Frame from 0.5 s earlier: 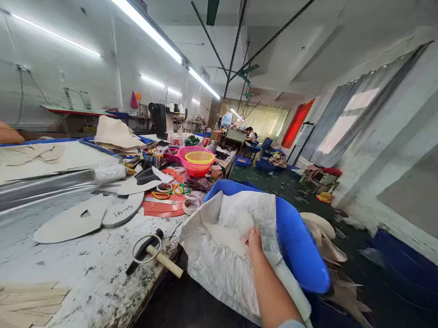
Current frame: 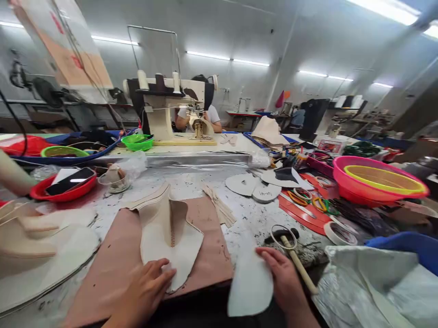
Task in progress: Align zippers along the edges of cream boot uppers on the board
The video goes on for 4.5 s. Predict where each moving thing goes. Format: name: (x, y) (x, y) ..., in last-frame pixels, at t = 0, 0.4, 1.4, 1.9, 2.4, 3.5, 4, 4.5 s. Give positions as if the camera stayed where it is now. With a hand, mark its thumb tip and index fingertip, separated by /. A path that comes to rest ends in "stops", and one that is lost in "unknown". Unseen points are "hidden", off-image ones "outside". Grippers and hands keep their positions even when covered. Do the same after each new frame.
cream boot upper: (168, 232) (161, 238) (160, 234) (161, 212) (162, 197) stops
white toe reinforcement piece: hidden (163, 269) (158, 268) (167, 231) (174, 207) stops
cream zipper: hidden hidden hidden hidden hidden (199, 237) (172, 276) (175, 275)
bundle of cream zippers: (220, 206) (220, 206) (220, 206) (212, 197) (221, 200) (222, 211) stops
left hand: (168, 278)/(175, 270) (151, 271)/(159, 267) (156, 285)/(167, 264) unknown

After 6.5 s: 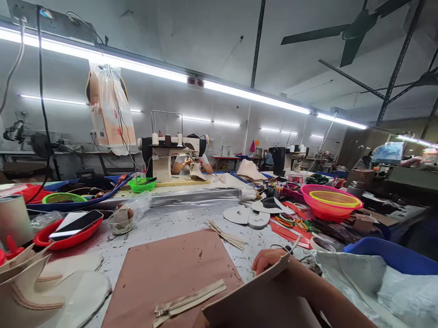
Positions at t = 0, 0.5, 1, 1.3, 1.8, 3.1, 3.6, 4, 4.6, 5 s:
cream boot upper: (264, 302) outside outside outside outside outside outside outside outside outside
cream zipper: (190, 302) (190, 302) (190, 302) (191, 296) (194, 299) (194, 292) (196, 289) (197, 293) (192, 292) (228, 269)

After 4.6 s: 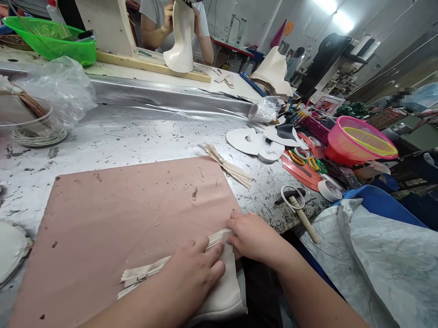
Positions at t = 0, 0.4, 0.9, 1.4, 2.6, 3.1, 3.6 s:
cream boot upper: (222, 290) (221, 288) (222, 273) (221, 275) outside hidden hidden
cream zipper: (171, 261) (233, 230) (130, 304) (129, 311) outside hidden hidden
left hand: (211, 272)/(215, 270) (218, 258)/(227, 246) (225, 238)/(218, 244) (227, 239)/(224, 246) outside/(208, 266) unknown

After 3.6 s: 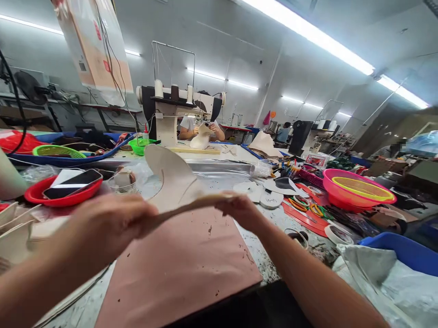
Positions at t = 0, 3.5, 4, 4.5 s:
cream boot upper: (181, 190) (195, 278) (196, 278) (198, 271)
cream zipper: (192, 204) (180, 293) (190, 286) (193, 283)
right hand: (215, 208)/(216, 211) (203, 261)/(206, 270) (203, 262)/(208, 259) (203, 266)/(204, 258)

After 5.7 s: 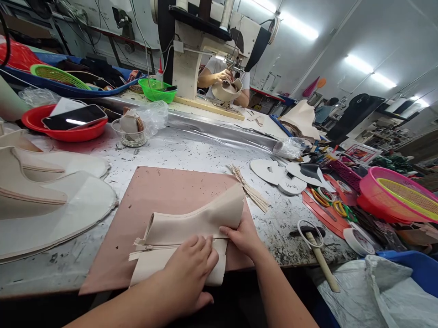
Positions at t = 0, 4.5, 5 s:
cream boot upper: (195, 232) (174, 259) (184, 267)
cream zipper: (174, 244) (165, 269) (165, 297)
left hand: (215, 302)/(215, 251) (131, 267)/(147, 245) (118, 292)/(145, 261)

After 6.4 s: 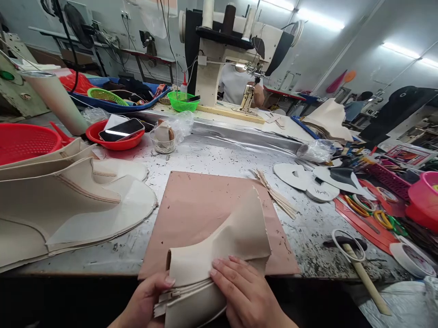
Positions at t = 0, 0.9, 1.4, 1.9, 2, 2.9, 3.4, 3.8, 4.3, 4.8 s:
cream boot upper: (222, 255) (222, 261) (217, 281) (216, 294) (216, 297) (213, 291) (220, 252) (225, 259) (229, 253) (230, 251)
cream zipper: (192, 290) (189, 291) (193, 282) (196, 294) (196, 296) (194, 292) (182, 276) (186, 294) (191, 289) (192, 292)
left hand: (177, 281)/(202, 267) (175, 251)/(198, 250) (167, 277)/(169, 254) (170, 248)/(162, 261) (169, 248)/(162, 260) (173, 250)/(164, 263) (167, 267)/(172, 272) (182, 310)/(180, 291) (187, 302)/(185, 290) (187, 294)/(188, 276)
right hand: (233, 297)/(210, 273) (211, 280)/(195, 266) (172, 262)/(162, 251) (181, 250)/(182, 256) (180, 253)/(182, 259) (183, 247)/(185, 253) (195, 288)/(184, 286) (195, 304)/(192, 306) (198, 297)/(192, 300) (205, 296)/(198, 301)

